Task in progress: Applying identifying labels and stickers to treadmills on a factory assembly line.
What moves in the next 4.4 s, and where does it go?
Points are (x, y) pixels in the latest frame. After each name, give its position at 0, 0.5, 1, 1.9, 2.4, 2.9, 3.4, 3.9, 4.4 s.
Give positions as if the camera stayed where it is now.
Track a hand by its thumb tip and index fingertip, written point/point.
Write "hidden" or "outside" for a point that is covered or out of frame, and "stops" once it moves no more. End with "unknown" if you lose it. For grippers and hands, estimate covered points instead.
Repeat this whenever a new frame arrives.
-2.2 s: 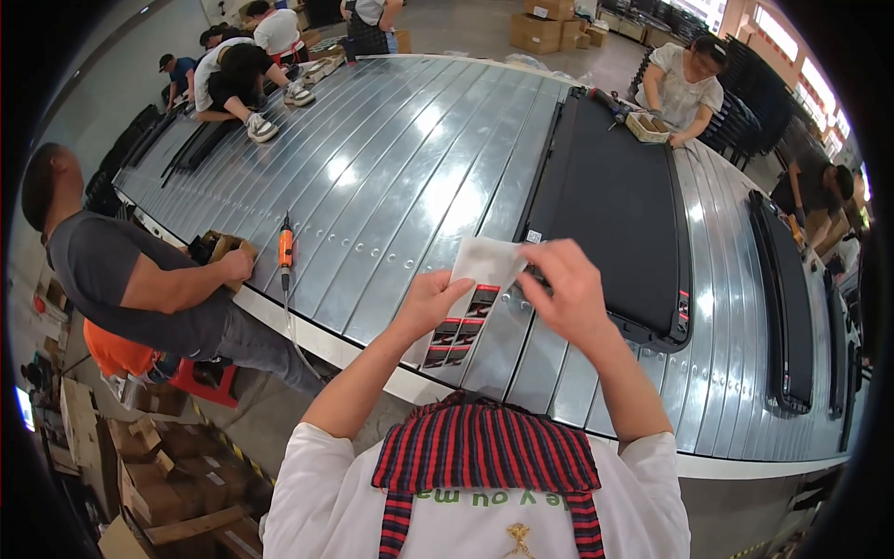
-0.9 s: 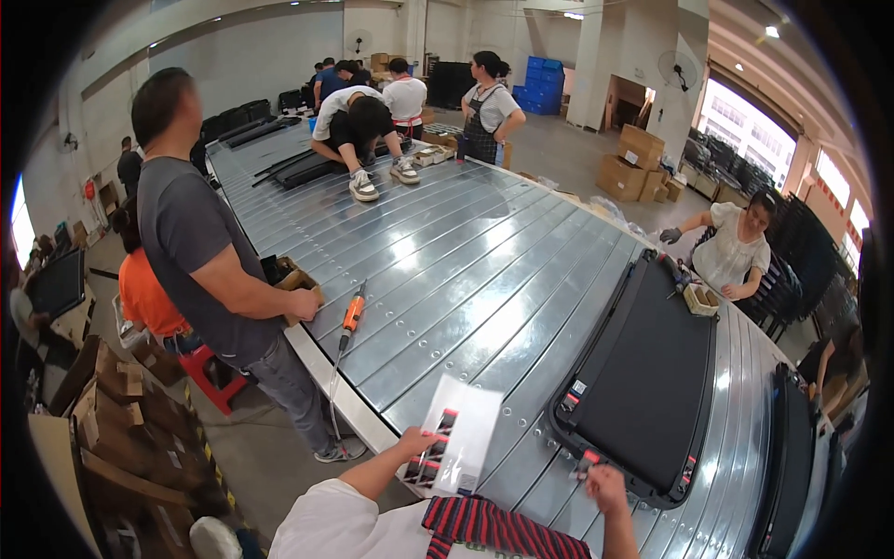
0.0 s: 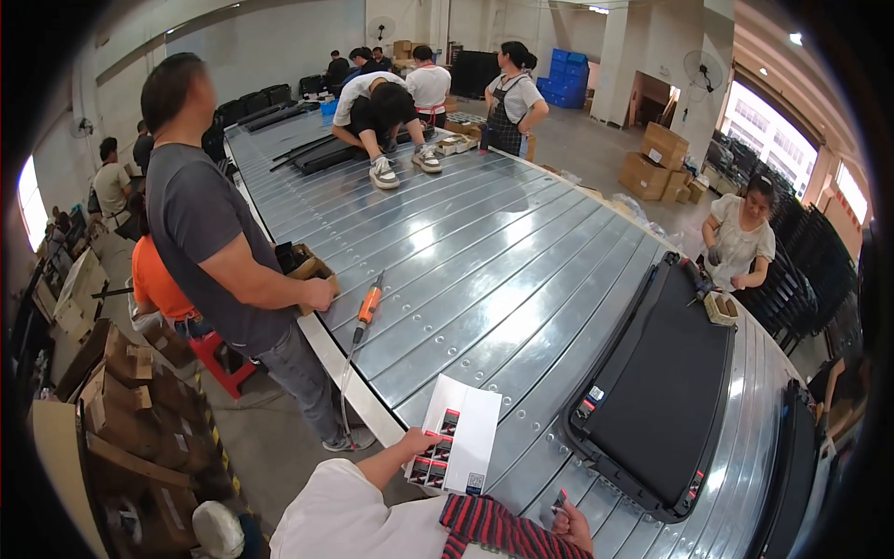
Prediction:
right hand: (568, 502)/(568, 519) (562, 506)/(561, 523) (560, 509)/(557, 527) (556, 513)/(548, 522) (570, 517)/(566, 526) (567, 505)/(561, 514) (565, 500)/(560, 509) (573, 515)/(565, 522) (573, 518)/(569, 528)

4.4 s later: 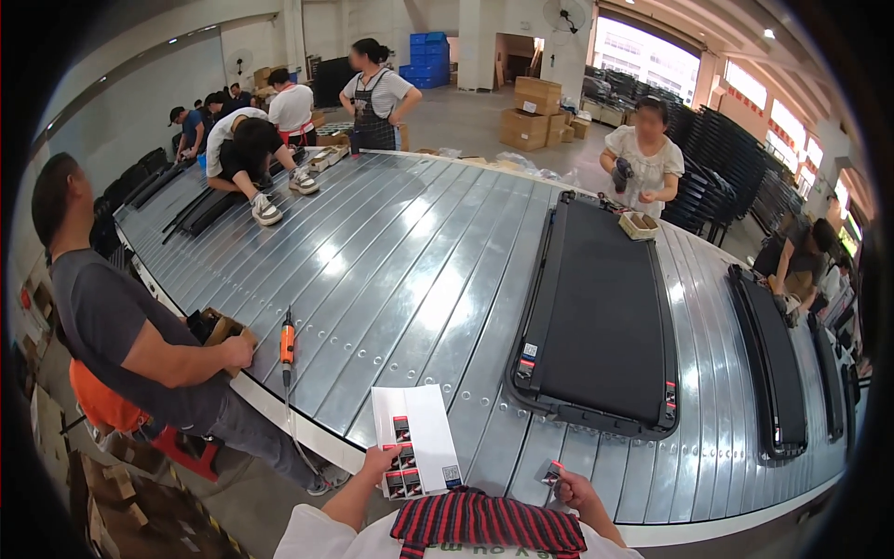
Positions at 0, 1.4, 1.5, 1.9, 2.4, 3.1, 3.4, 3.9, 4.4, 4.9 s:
white sheet of labels: (415, 442) (452, 457) (453, 457) (453, 460) (451, 460) (452, 460) (453, 460) (444, 460) stops
small red and black sticker: (553, 474) (542, 483) (544, 483) (564, 464) (571, 467) (573, 468) (574, 470) (571, 471) stops
left hand: (401, 449)/(397, 449) (436, 465)/(434, 469) (438, 466)/(437, 470) (439, 469)/(437, 468) (438, 469)/(436, 470) (436, 469)/(433, 469) (436, 469)/(432, 471) stops
right hand: (562, 470)/(564, 481) (552, 480)/(556, 487) (553, 481)/(557, 488) (574, 460)/(578, 471) (583, 460)/(585, 472) (583, 461)/(583, 472) (583, 462)/(585, 474) (580, 464)/(580, 473) (575, 465)/(578, 477) unknown

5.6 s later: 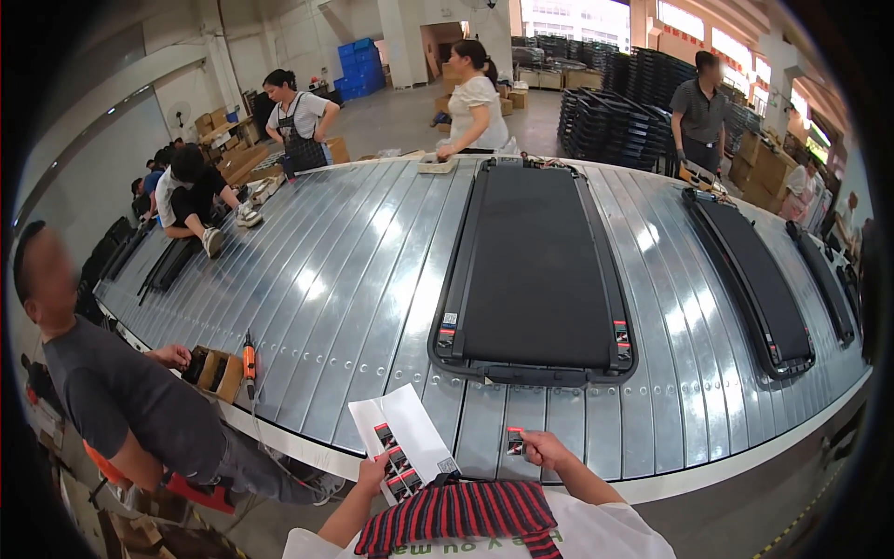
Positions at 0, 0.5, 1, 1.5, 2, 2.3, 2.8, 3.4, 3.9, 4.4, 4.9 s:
small red and black sticker: (515, 440) (513, 441) (513, 441) (511, 439) (518, 432) (523, 431) (527, 426) (518, 435) (505, 441) (524, 436) (534, 431)
right hand: (523, 432)/(528, 443) (520, 434)/(522, 445) (522, 438)/(524, 447) (530, 437)/(521, 443) (541, 436)/(527, 439) (547, 437)/(533, 436) (544, 433)/(533, 435) (531, 434)/(528, 441) (518, 438)/(516, 446) (539, 433)/(537, 441) (549, 430)/(547, 439)

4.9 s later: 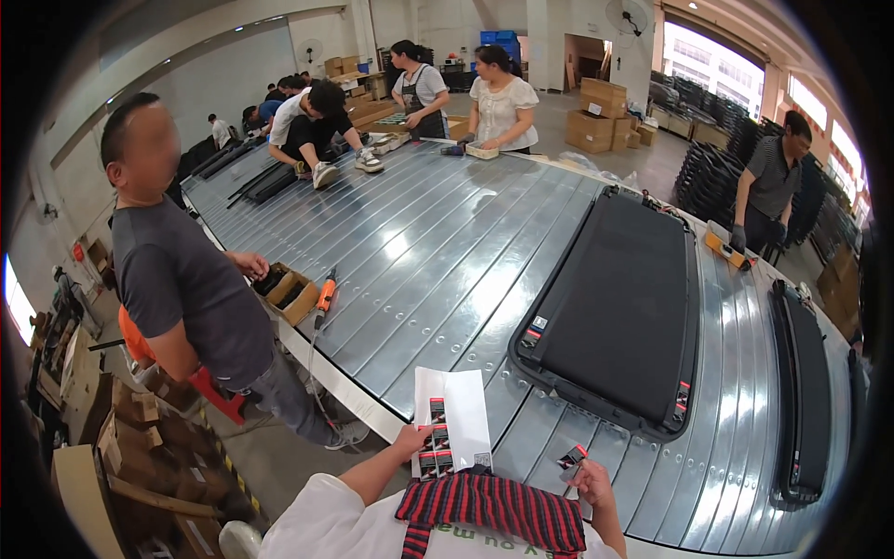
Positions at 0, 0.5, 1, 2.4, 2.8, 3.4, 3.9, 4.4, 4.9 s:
white sheet of labels: (451, 423) (447, 423) (451, 424) (438, 414) (442, 412) (445, 415) (445, 423) (435, 431) (431, 437)
small red and black sticker: (573, 457) (543, 462) (565, 482) (548, 499) (559, 498) (558, 498) (553, 502) (638, 493) (648, 476)
left hand: (433, 428)/(431, 429) (431, 428)/(430, 429) (431, 427)/(433, 428) (422, 422)/(422, 418) (426, 412)/(424, 417) (431, 415)/(421, 413) (432, 422)/(426, 420) (420, 439)/(416, 436) (419, 446)/(418, 450)
right hand: (586, 461)/(580, 469) (558, 467)/(551, 472) (575, 490)/(568, 497) (561, 494)/(552, 506) (565, 499)/(555, 507) (562, 501)/(554, 505) (563, 505)/(553, 511) (651, 496)/(641, 502) (660, 475)/(651, 483)

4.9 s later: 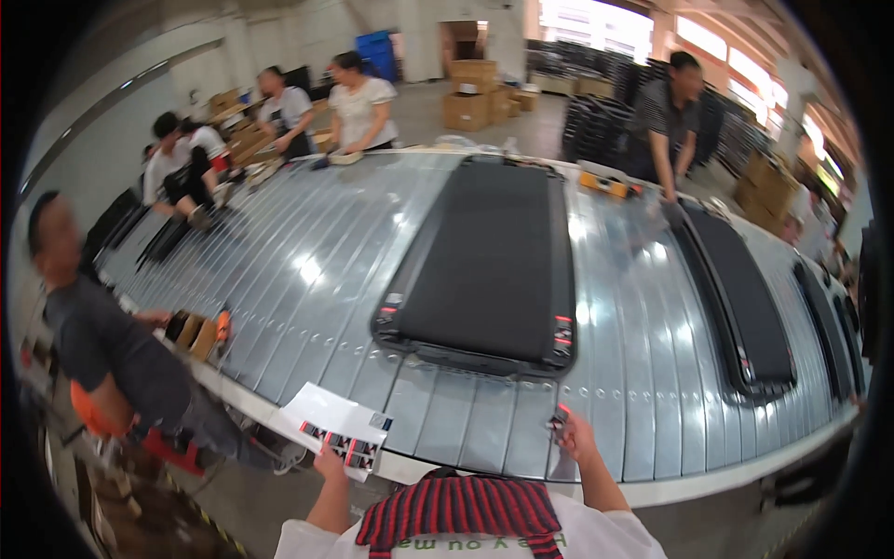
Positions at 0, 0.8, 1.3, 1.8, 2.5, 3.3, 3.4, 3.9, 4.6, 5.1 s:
white sheet of labels: (337, 429) (337, 431) (334, 428) (332, 428) (339, 443) (403, 425) stops
small red and black sticker: (559, 418) (554, 424) (556, 425) (554, 425) (551, 425) (547, 428) stops
left hand: (328, 439)/(331, 444) (330, 446)/(336, 455) (332, 446)/(339, 456) (331, 450)/(338, 460) (327, 456)/(330, 462) (387, 437)/(382, 435) stops
right hand: (572, 414)/(566, 424) (567, 417)/(563, 425) (567, 418)/(566, 428) (567, 419)/(566, 429) (564, 419)/(561, 430) (557, 421)/(557, 433) (554, 422)/(553, 434) stops

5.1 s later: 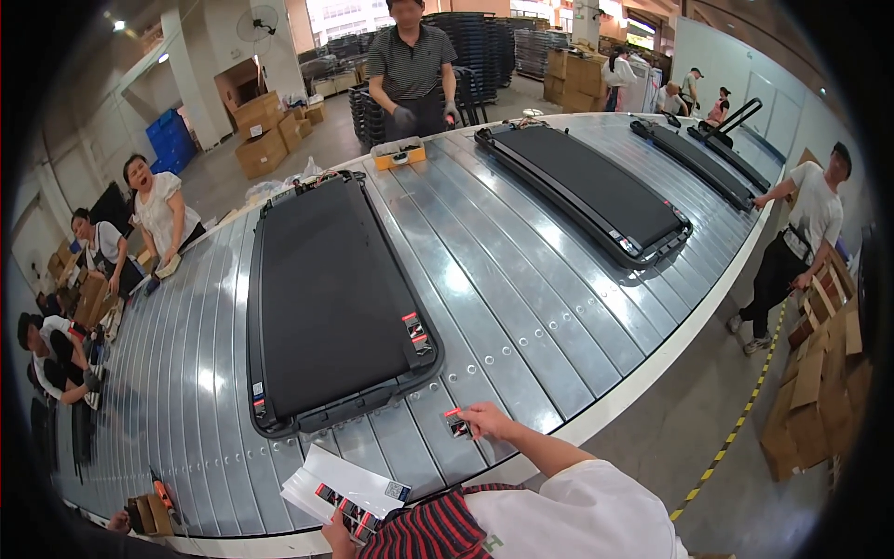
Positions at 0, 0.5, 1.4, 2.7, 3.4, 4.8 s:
small red and black sticker: (457, 423) (453, 422) (433, 437) (431, 450) stops
right hand: (460, 414)/(466, 424) (458, 415)/(464, 424) (439, 425)/(444, 438) (437, 441)/(441, 449) stops

